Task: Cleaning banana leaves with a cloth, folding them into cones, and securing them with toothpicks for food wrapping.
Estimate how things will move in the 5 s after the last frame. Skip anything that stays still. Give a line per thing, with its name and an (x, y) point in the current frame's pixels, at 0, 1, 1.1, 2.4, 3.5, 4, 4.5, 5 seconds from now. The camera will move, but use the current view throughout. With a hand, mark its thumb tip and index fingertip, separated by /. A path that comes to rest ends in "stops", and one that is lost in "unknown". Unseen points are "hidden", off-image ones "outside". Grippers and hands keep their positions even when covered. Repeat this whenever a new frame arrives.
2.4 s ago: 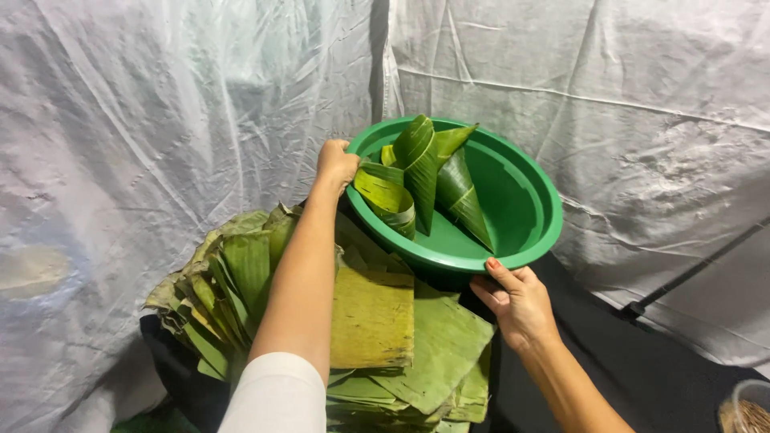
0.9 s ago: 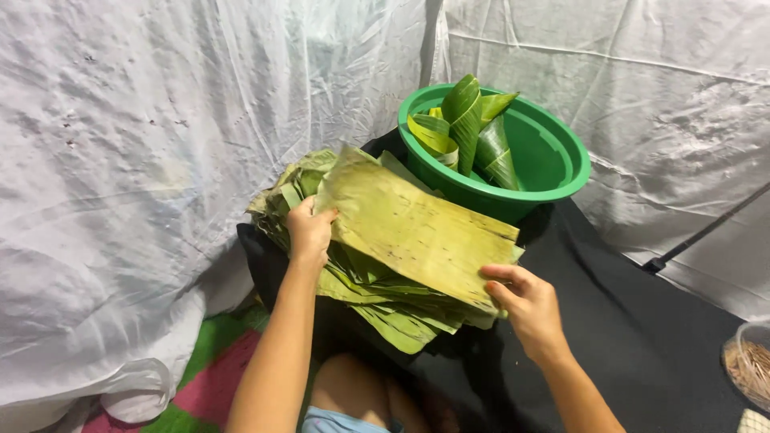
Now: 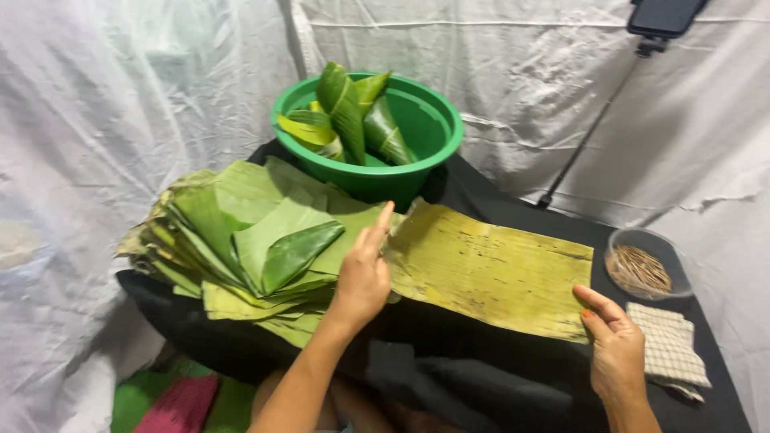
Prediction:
yellow-green banana leaf piece: (491, 269) (533, 309) (534, 311) (526, 307) (537, 308) (529, 307) stops
white checked cloth: (665, 346) (684, 322) (690, 318) (599, 328) (499, 265) (520, 312) (670, 328) (690, 347)
left hand: (373, 263)/(391, 203) (441, 289)/(455, 258) (441, 288)/(455, 257) (452, 298)/(458, 262) (450, 299)/(454, 266) (450, 295)/(451, 262) (448, 290)/(448, 257) (456, 271)/(429, 241)
right hand: (581, 315)/(580, 289) (676, 350)/(677, 317) (678, 345)/(677, 307) (615, 363)/(583, 346) (501, 297)/(480, 278) (530, 349)/(496, 329) (674, 357)/(651, 327) (605, 310)/(609, 293)

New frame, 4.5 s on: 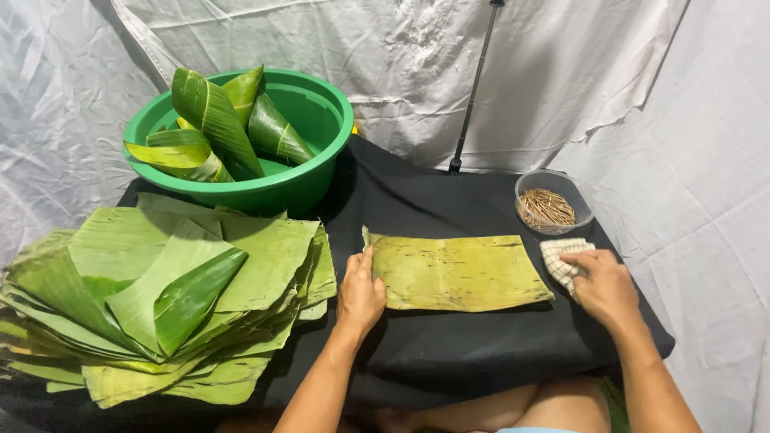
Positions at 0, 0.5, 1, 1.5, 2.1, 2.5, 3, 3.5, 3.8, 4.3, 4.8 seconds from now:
yellow-green banana leaf piece: (456, 273) (454, 272) (469, 221) (463, 279) (464, 281) (458, 282) (459, 281) (469, 281) (467, 280) (492, 221) (413, 273)
white checked cloth: (567, 261) (585, 274) (585, 274) (567, 270) (433, 247) (509, 251) (478, 270) (603, 286) stops
left hand: (376, 279)/(369, 246) (377, 259)/(344, 236) (368, 235)/(380, 218) (372, 270)/(401, 255) (410, 305)/(404, 264) (408, 306)/(403, 267) (409, 308)/(402, 268) (398, 279)/(391, 248) (396, 283)/(390, 247) (381, 254)/(377, 228) (392, 264)/(364, 230)
right hand: (584, 280)/(562, 258) (522, 254)/(523, 237) (553, 226)/(558, 206) (549, 281)/(560, 254) (425, 269)/(422, 248) (515, 272)/(502, 252) (483, 295)/(465, 274) (552, 267)/(550, 256) (524, 260)/(537, 236) (593, 222)/(596, 221) (427, 357)/(431, 330)

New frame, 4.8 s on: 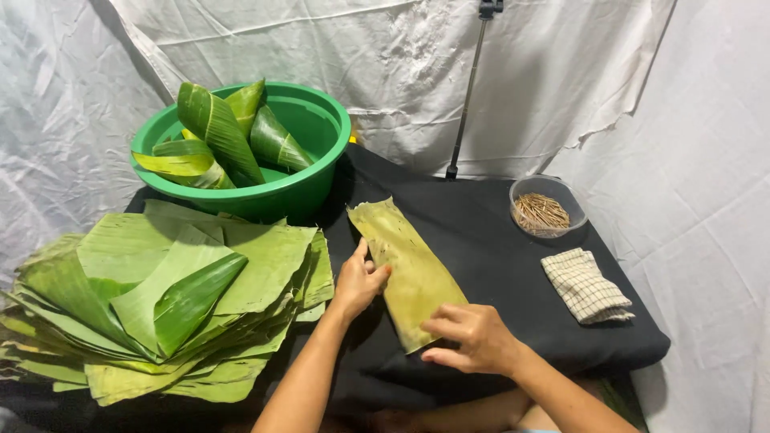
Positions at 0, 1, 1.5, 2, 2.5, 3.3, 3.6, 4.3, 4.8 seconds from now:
yellow-green banana leaf piece: (408, 274) (426, 305) (430, 307) (430, 303) (444, 239) (439, 282) (444, 282) (445, 276) (498, 246)
white checked cloth: (586, 286) (468, 244) (439, 229) (432, 238) (536, 238) (497, 261) (427, 253) (563, 259) (572, 266)
left hand: (387, 266)/(360, 234) (407, 288)/(404, 260) (404, 287)/(408, 260) (405, 288)/(405, 267) (402, 234)/(410, 229) (417, 320)/(426, 313) (419, 320)/(427, 311) (420, 306)/(427, 307) (424, 265)/(448, 250)
right hand: (421, 355)/(424, 329) (486, 274)/(466, 246) (459, 250)/(439, 235) (451, 258)/(430, 244) (527, 229)/(530, 205) (509, 279)/(495, 264) (441, 274)/(423, 261) (560, 273)/(558, 267) (565, 241)/(561, 238)

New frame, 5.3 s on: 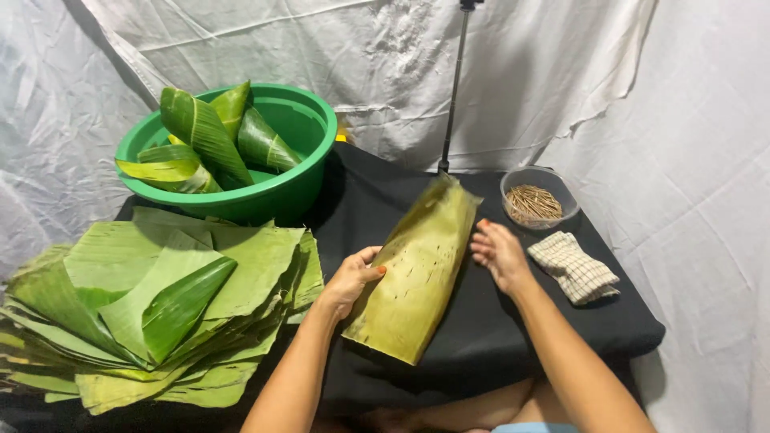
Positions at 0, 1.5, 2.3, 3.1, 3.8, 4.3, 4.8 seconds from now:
yellow-green banana leaf piece: (416, 271) (422, 282) (432, 276) (428, 279) (432, 277) (438, 283) (429, 269)
right hand: (482, 223)/(480, 223) (478, 247)/(475, 234) (470, 242)/(474, 229) (458, 258)/(464, 259) (451, 257)/(454, 239) (463, 261)/(457, 245) (467, 257)/(466, 241)

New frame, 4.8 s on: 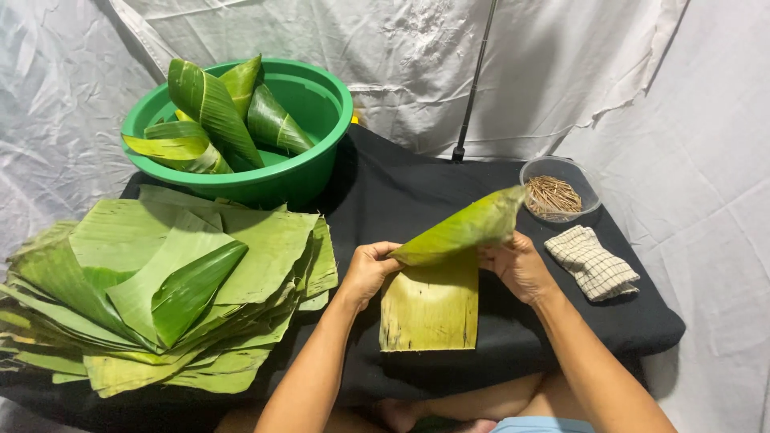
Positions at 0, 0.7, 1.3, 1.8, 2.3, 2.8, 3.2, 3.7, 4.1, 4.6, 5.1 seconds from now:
yellow-green banana leaf piece: (443, 262) (442, 266) (448, 265) (454, 282) (455, 266) (458, 264) (447, 241) (456, 230) (446, 213) (464, 195) (446, 212)
left hand: (413, 261)/(414, 246) (402, 268)/(412, 243) (407, 251)/(409, 233) (397, 260)/(415, 245) (412, 260)/(412, 242) (431, 286)/(438, 256) (426, 281)/(436, 257) (432, 254)/(437, 228) (425, 250)/(408, 234) (462, 250)/(468, 237) (442, 238)/(421, 177)
right hand: (483, 250)/(482, 234) (472, 254)/(478, 235) (514, 224)/(482, 215) (498, 272)/(472, 249) (516, 240)/(496, 212) (491, 250)/(483, 230) (487, 221)/(479, 201) (474, 233)/(466, 230) (476, 232)/(486, 206) (477, 230)/(472, 211) (480, 241)/(479, 214)

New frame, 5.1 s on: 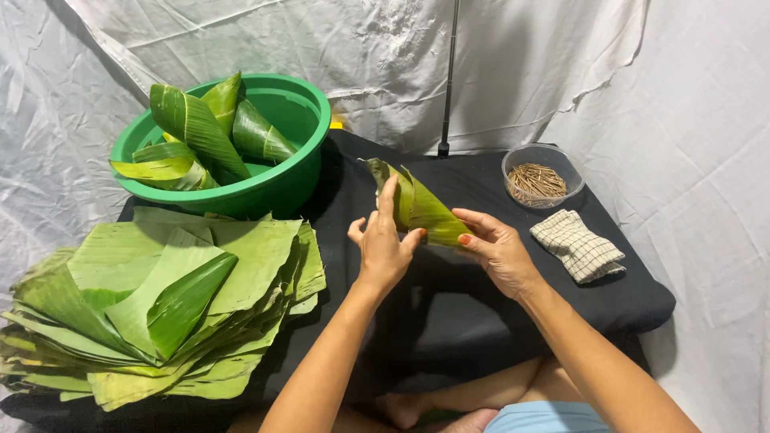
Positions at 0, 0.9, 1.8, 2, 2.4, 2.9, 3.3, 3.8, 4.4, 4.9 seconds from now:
yellow-green banana leaf piece: (421, 209) (441, 214) (469, 167) (467, 168) (465, 168) (464, 169) (462, 171) (461, 169) (454, 164) (454, 169)
left hand: (421, 234)/(393, 178) (452, 220)/(449, 209) (477, 168)/(486, 163) (472, 168)/(483, 163) (471, 169)/(482, 163) (469, 169)/(479, 164) (466, 171)/(475, 166) (468, 169)/(478, 163) (460, 166)/(470, 157) (461, 172)/(471, 164)
right hand: (457, 235)/(455, 208) (489, 225)/(489, 214) (540, 175)/(537, 166) (535, 193)/(533, 191) (536, 185)/(535, 184) (524, 191)/(527, 191) (527, 191)/(530, 194) (535, 177)/(533, 179) (520, 198)/(526, 193) (524, 192)/(532, 194)

